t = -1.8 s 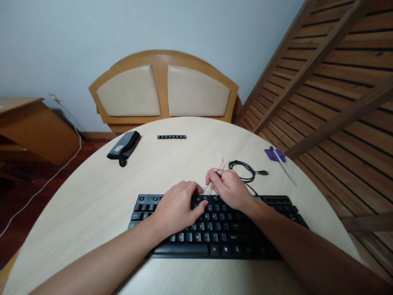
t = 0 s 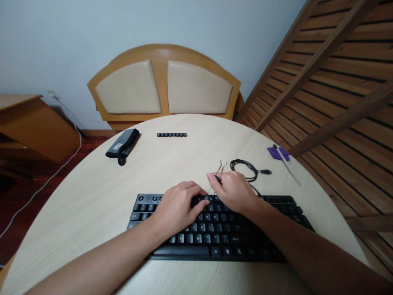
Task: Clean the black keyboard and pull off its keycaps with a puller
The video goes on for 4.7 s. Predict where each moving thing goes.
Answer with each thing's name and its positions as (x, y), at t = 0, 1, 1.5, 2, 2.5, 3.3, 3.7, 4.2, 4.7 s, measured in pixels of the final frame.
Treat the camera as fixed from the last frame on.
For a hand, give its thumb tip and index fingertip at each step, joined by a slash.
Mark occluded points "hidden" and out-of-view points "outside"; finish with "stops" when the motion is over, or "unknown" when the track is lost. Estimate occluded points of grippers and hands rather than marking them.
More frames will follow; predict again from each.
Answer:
wire keycap puller with black grip: (217, 178) (219, 178) (224, 169) (221, 172) stops
black keycap: hidden (202, 197) (201, 187) (194, 161) (193, 136) (189, 135) stops
left hand: (206, 201)/(206, 199) (206, 200)/(204, 199) (201, 190)/(202, 188) (192, 163)/(192, 160) (192, 138)/(193, 136) (189, 136)/(189, 133) (188, 136)/(189, 132) (187, 137)/(190, 130) (199, 170)/(207, 163)
right hand: (207, 174)/(214, 188) (211, 171)/(215, 188) (218, 161)/(223, 180) (213, 165)/(220, 183) (211, 168)/(221, 184) (210, 169)/(220, 185) (210, 169)/(219, 186) (210, 169)/(219, 186) (210, 168)/(213, 184)

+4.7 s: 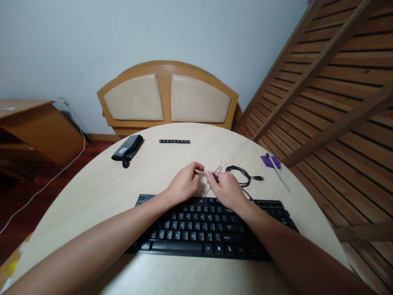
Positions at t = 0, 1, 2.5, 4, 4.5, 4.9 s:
wire keycap puller with black grip: (214, 176) (198, 176) (189, 177) (183, 180) stops
black keyboard: (215, 225) (215, 225) (199, 221) stops
left hand: (196, 174)/(204, 168) (205, 184)/(198, 180) (195, 185)/(194, 175) (191, 178)/(187, 192) (192, 178)/(188, 197) (191, 176)/(187, 197)
right hand: (206, 172)/(208, 187) (211, 206)/(212, 195) (200, 198)/(197, 194) stops

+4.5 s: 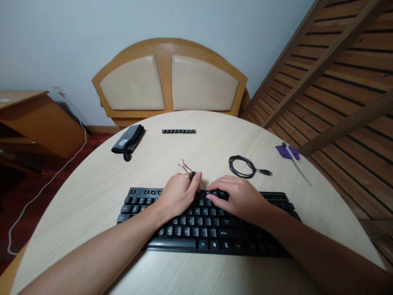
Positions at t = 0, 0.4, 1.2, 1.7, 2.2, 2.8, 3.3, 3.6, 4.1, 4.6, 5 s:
wire keycap puller with black grip: (192, 175) (191, 174) (188, 172) (194, 176) (185, 169) (190, 173) stops
black keycap: (208, 193) (208, 193) (208, 193) (208, 192) (210, 187) (210, 177) (208, 140) (202, 132) (198, 130) stops
left hand: (202, 173)/(197, 194) (201, 171)/(197, 193) (197, 168)/(193, 189) (201, 175)/(196, 191) (198, 167)/(195, 189) (198, 171)/(198, 184) stops
right hand: (209, 195)/(208, 193) (209, 195)/(207, 193) (209, 195)/(207, 192) (209, 196)/(205, 191) (211, 192)/(206, 188) (213, 181)/(210, 179) (209, 144)/(208, 143) (203, 136)/(203, 134) (200, 132)/(198, 131) (199, 134)/(200, 125) (207, 153)/(206, 145)

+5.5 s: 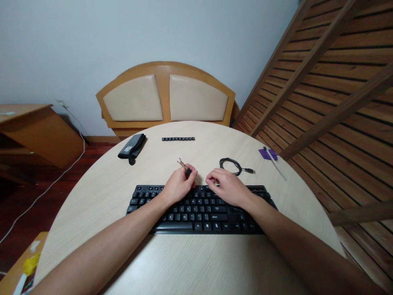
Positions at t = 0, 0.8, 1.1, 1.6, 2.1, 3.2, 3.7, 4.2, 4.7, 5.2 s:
black keycap: hidden hidden hidden (206, 187) (206, 187) (206, 187) (207, 187) (210, 179) (207, 151) (200, 139)
left hand: (197, 170)/(196, 175) (201, 174)/(198, 177) (202, 175)/(199, 177) (203, 177)/(200, 180) (202, 177)/(200, 180) (199, 175)/(195, 183) (200, 175)/(192, 188) (195, 169)/(191, 182) (197, 171)/(197, 178) (198, 172)/(197, 180)
right hand: (208, 180)/(208, 185) (210, 183)/(208, 187) (209, 185)/(208, 188) (209, 188)/(208, 188) (209, 188)/(208, 188) (209, 189)/(208, 188) (208, 189)/(207, 188) (210, 182)/(208, 179) (208, 155)/(207, 153) (201, 141)/(201, 139)

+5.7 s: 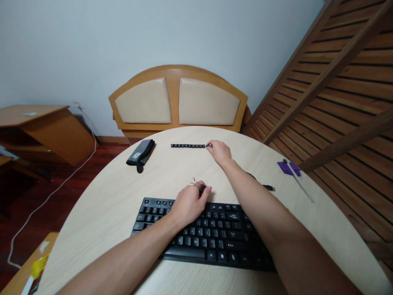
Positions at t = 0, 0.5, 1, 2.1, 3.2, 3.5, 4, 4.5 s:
black keyboard: (215, 231) (215, 231) (215, 231) (208, 226) stops
left hand: (210, 187)/(209, 195) (210, 187)/(208, 194) (211, 189)/(209, 195) (211, 194)/(209, 200) stops
right hand: (208, 148)/(208, 145) (207, 148)/(207, 145) (213, 163)/(211, 152) (222, 205)/(219, 203) stops

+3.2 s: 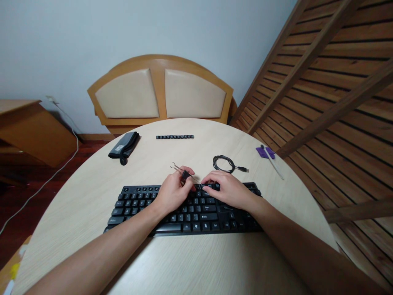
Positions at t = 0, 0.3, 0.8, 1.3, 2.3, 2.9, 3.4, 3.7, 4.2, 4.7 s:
black keycap: (204, 188) (204, 188) (204, 188) (204, 188) (204, 188) (204, 188) (204, 185) (205, 178) (205, 161) (200, 137)
left hand: (193, 179)/(195, 174) (192, 180)/(194, 178) (193, 179)/(194, 177) (193, 179)/(194, 176) (194, 179)/(196, 179) (193, 177)/(190, 188) stops
right hand: (204, 188)/(202, 186) (205, 187)/(202, 186) (205, 188)/(201, 186) (205, 188)/(202, 186) (205, 187)/(202, 186) (204, 188)/(203, 186) (204, 187)/(203, 185) (206, 182)/(204, 180) (206, 164)/(205, 162) (201, 138)/(200, 137)

